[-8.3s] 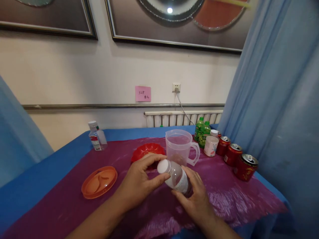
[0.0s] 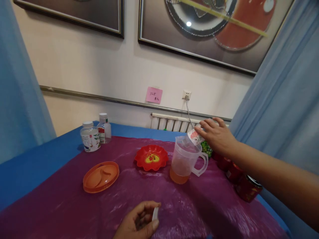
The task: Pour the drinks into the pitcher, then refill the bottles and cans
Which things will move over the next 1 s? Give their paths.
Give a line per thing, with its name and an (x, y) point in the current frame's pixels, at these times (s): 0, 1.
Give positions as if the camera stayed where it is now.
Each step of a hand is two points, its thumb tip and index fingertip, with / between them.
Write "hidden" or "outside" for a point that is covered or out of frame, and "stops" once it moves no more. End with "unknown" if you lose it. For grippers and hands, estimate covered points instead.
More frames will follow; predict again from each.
clear bottle with pink and white label: (199, 134) (195, 194)
white bottle cap: (156, 214) (185, 181)
left hand: (159, 220)/(159, 209) (187, 191)/(190, 174)
right hand: (206, 134)/(196, 130) (191, 206)/(200, 186)

